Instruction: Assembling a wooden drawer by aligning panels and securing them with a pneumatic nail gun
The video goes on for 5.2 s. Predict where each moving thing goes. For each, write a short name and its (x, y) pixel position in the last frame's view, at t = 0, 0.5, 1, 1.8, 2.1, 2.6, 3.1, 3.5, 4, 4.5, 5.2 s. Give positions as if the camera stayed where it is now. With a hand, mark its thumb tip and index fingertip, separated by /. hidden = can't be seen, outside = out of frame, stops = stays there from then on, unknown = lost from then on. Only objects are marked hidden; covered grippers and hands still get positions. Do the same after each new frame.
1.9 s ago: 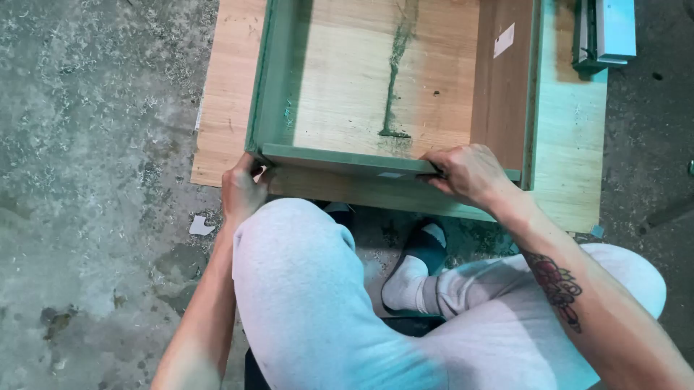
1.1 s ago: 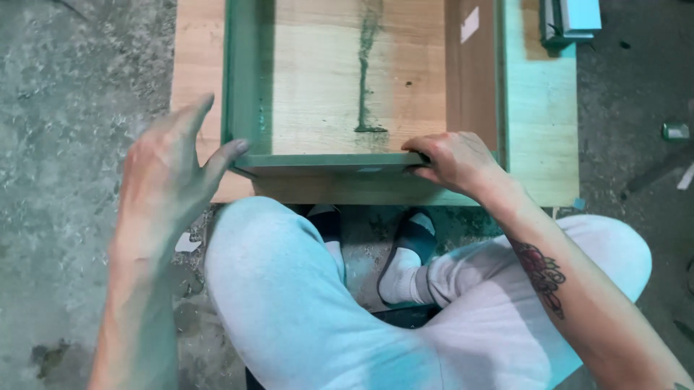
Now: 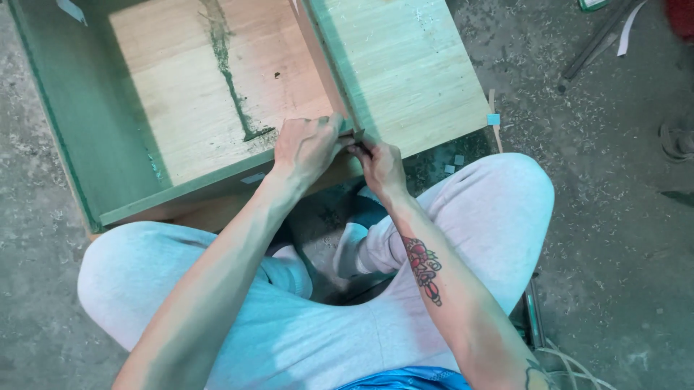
loose wooden drawer end panel: (230, 182) (227, 186) (224, 181) (221, 178) (223, 177) (221, 179) (219, 176) stops
right hand: (351, 147)/(349, 146) (345, 145)/(356, 154) (349, 153)/(347, 143) (350, 155)/(346, 144) (349, 155)/(346, 146) (341, 152)/(342, 146) (342, 140)/(342, 125) (341, 139)/(345, 130) (342, 136)/(344, 132) stops

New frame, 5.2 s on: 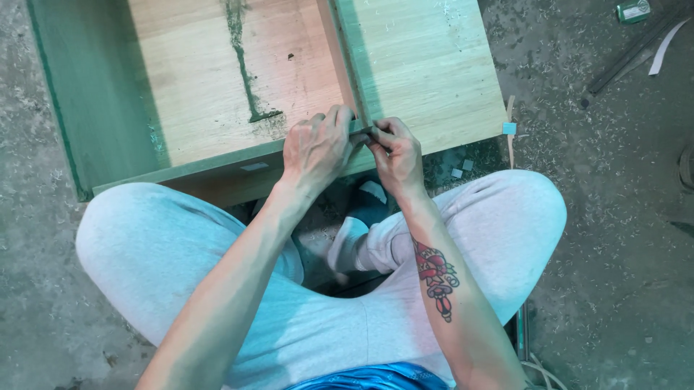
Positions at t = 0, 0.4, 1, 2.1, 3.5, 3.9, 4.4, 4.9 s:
three-sided wooden drawer frame: (202, 78) (205, 77) (206, 77) (210, 84) (210, 92) stops
left hand: (348, 134)/(341, 121) (360, 130)/(364, 77) (361, 134)/(369, 80) (359, 127)/(366, 77) (357, 125)/(355, 73) stops
right hand: (363, 135)/(364, 134) (365, 138)/(363, 135) (366, 137)/(365, 132) (368, 136)/(374, 114) (366, 131)/(370, 117) stops

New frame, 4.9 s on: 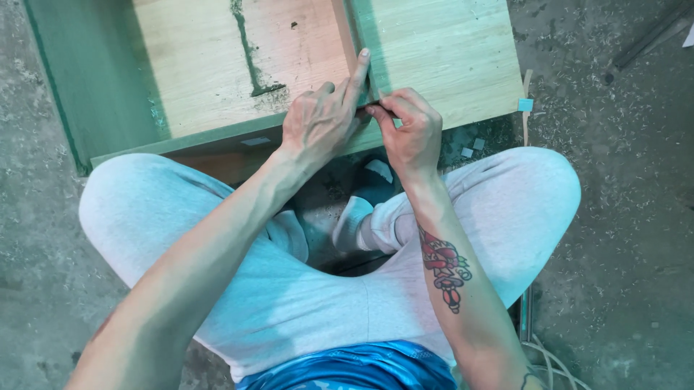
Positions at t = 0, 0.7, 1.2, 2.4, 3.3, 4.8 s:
teal pneumatic nail gun: hidden hidden hidden hidden (505, 290) (447, 95)
right hand: (373, 110)/(376, 97) (373, 111)/(377, 100) (370, 110)/(375, 100) (371, 108)/(376, 95) (527, 250)/(537, 248) (442, 88)/(428, 110)

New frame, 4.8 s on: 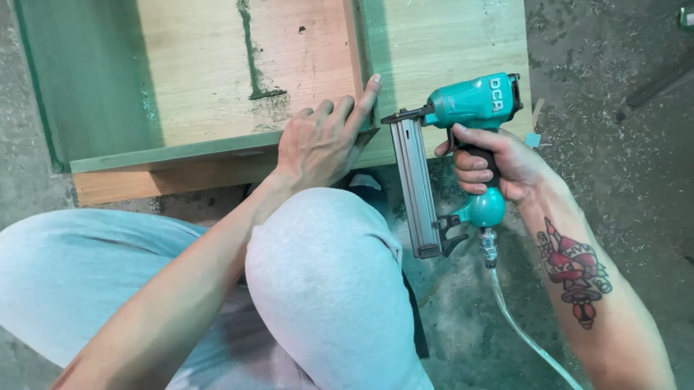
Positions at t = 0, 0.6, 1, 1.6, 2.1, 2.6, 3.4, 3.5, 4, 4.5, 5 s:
left hand: (367, 128)/(377, 77) (364, 127)/(371, 77) (367, 130)/(370, 75) (363, 126)/(370, 73) (364, 123)/(370, 74) (363, 125)/(368, 74) (354, 110)/(365, 66) (366, 119)/(367, 69) stops

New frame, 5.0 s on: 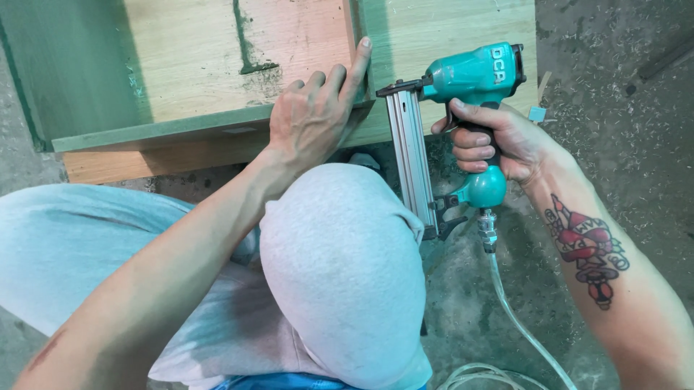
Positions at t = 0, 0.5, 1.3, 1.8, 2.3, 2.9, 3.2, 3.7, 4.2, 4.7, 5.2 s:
teal pneumatic nail gun: (462, 108) (461, 106) (442, 118) (429, 120) (427, 117) (428, 116) (428, 115) (428, 116) (475, 41) (477, 35) (480, 40)
loose wooden drawer end panel: (214, 125) (213, 126) (206, 130) (209, 129) (207, 132) (207, 134) (207, 134) (201, 136) (202, 138) (221, 152) (221, 150)
left hand: (363, 96)/(362, 40) (352, 90)/(361, 40) (350, 97)/(354, 30) (356, 76)/(348, 27) (348, 76)/(345, 23) (334, 69)/(344, 23) (332, 69)/(342, 24) (338, 72)/(344, 24) (354, 136)/(339, 137) (368, 128)/(354, 137) (370, 131)/(358, 133)
right hand: (457, 102)/(439, 129) (457, 99)/(440, 125) (446, 100)/(426, 126) (426, 107)/(421, 126) (424, 105)/(411, 125) (423, 105)/(413, 125) (422, 105)/(416, 126) (425, 103)/(409, 122) (481, 27)/(486, 37) (452, 61)/(472, 26) (480, 81)/(504, 51)

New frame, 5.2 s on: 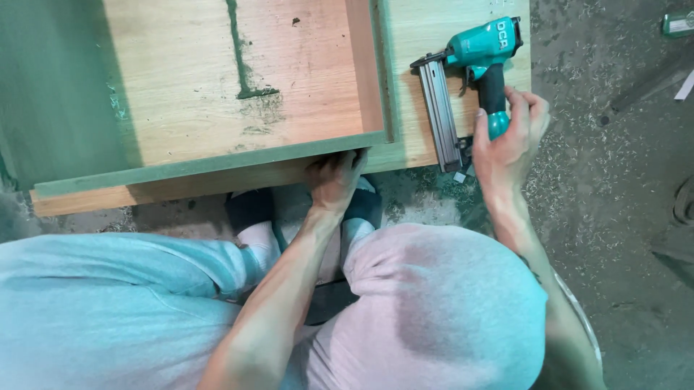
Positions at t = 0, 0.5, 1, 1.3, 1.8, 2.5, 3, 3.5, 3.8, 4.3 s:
teal pneumatic nail gun: (475, 74) (483, 73) (483, 73) (483, 73) (483, 73) (479, 70) (473, 104) (446, 135) (452, 140) (443, 138)
loose wooden drawer end panel: (213, 167) (216, 164) (219, 164) (225, 162) (220, 159) (221, 154) (227, 146) (253, 137) (260, 134) (254, 134)
left hand: (367, 154)/(355, 155) (374, 162)/(362, 167) (350, 158)/(351, 147) (346, 159)/(351, 156) (346, 152)/(339, 154) (371, 134)/(353, 126) (370, 131)/(363, 117) (363, 132)/(359, 114) stops
right hand: (477, 115)/(502, 90) (377, 156)/(384, 147) (376, 150)/(390, 153) (375, 144)/(392, 154) (377, 147)/(390, 142) (490, 91)/(534, 63) (471, 111)/(480, 113) (439, 142)/(450, 152) (446, 135)/(458, 152) (440, 141)/(436, 151)

